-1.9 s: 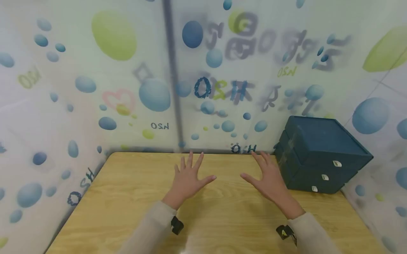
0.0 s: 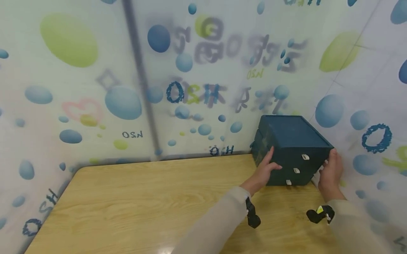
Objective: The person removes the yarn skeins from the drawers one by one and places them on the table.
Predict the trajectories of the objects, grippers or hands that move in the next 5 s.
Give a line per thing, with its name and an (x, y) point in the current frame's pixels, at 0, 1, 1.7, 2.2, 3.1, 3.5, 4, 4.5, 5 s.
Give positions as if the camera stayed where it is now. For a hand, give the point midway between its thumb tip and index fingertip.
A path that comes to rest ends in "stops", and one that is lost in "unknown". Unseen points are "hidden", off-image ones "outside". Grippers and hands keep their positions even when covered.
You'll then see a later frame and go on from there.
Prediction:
dark blue three-drawer cabinet: (291, 150) (281, 153) (259, 155) (243, 156) (218, 155) (208, 155) (204, 154) (204, 154) (197, 154)
blue drawer with white pull tab: (305, 157) (291, 161) (264, 163) (247, 164) (220, 164) (209, 164) (205, 163) (205, 163) (199, 163)
blue drawer with white pull tab: (296, 171) (283, 176) (258, 178) (242, 179) (218, 179) (207, 178) (204, 177) (204, 177) (198, 178)
left hand: (274, 155) (261, 164) (231, 162) (212, 166) (185, 169) (175, 167) (171, 156) (172, 146) (165, 147)
right hand: (330, 149) (314, 159) (285, 161) (269, 161) (240, 162) (230, 163) (231, 157) (228, 147) (223, 147)

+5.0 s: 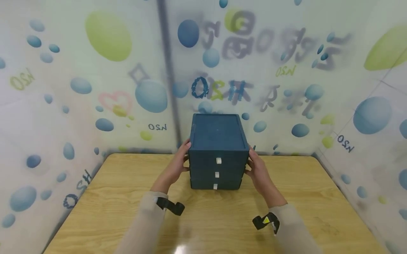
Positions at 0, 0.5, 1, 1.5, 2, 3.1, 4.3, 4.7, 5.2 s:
blue drawer with white pull tab: (219, 160) (218, 159) (218, 159) (218, 159) (218, 159) (218, 166) (219, 186) stops
left hand: (187, 141) (187, 136) (192, 129) stops
right hand: (245, 146) (244, 146) (242, 167) (223, 168) (213, 163) (213, 170) (214, 195) (214, 197) (225, 185)

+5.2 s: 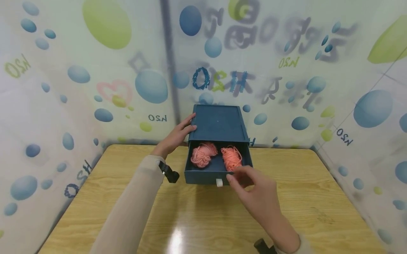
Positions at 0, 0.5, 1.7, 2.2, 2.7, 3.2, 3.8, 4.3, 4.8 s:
coral orange yarn skein: (232, 159) (232, 159) (224, 158) (225, 157) (241, 145) (256, 142) (262, 151) (261, 160) (259, 168)
right hand: (226, 175) (225, 158) (216, 160) (218, 154) (235, 138) (252, 137) (259, 147) (256, 157) (254, 163)

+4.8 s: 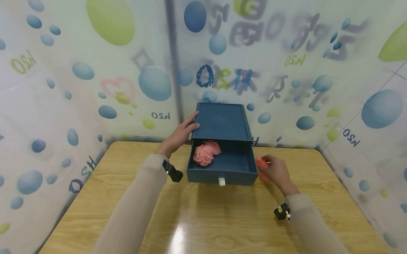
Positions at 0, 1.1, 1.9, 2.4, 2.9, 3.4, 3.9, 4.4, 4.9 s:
light pink yarn skein: (206, 153) (206, 153) (206, 153) (206, 153) (204, 155) (207, 161) (214, 162) stops
right hand: (258, 163) (257, 157) (234, 155) (211, 154) (200, 154) (205, 161) (214, 163) (212, 158) (210, 160)

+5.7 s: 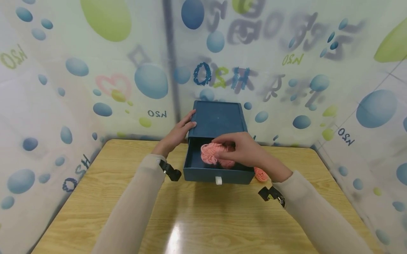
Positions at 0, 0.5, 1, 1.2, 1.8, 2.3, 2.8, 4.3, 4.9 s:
light pink yarn skein: (217, 155) (244, 143) (266, 147) (270, 149) (276, 160) (273, 167) (272, 171) stops
right hand: (211, 150) (243, 137) (266, 141) (270, 144) (275, 155) (272, 161) (271, 164) (235, 186) (216, 187)

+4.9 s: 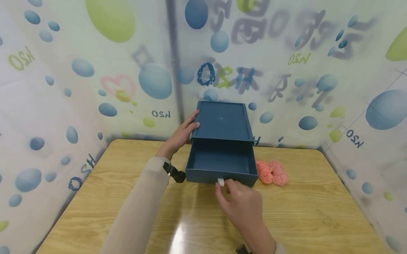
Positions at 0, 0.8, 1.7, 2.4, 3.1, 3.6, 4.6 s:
blue drawer with white pull tab: (221, 179) (223, 164) (223, 150) stops
blue drawer with white pull tab: hidden hidden (219, 164) (219, 164) (219, 164) (219, 167) (220, 182)
right hand: (219, 189) (220, 171) (220, 156) (218, 161) (216, 168) (216, 173) (216, 191)

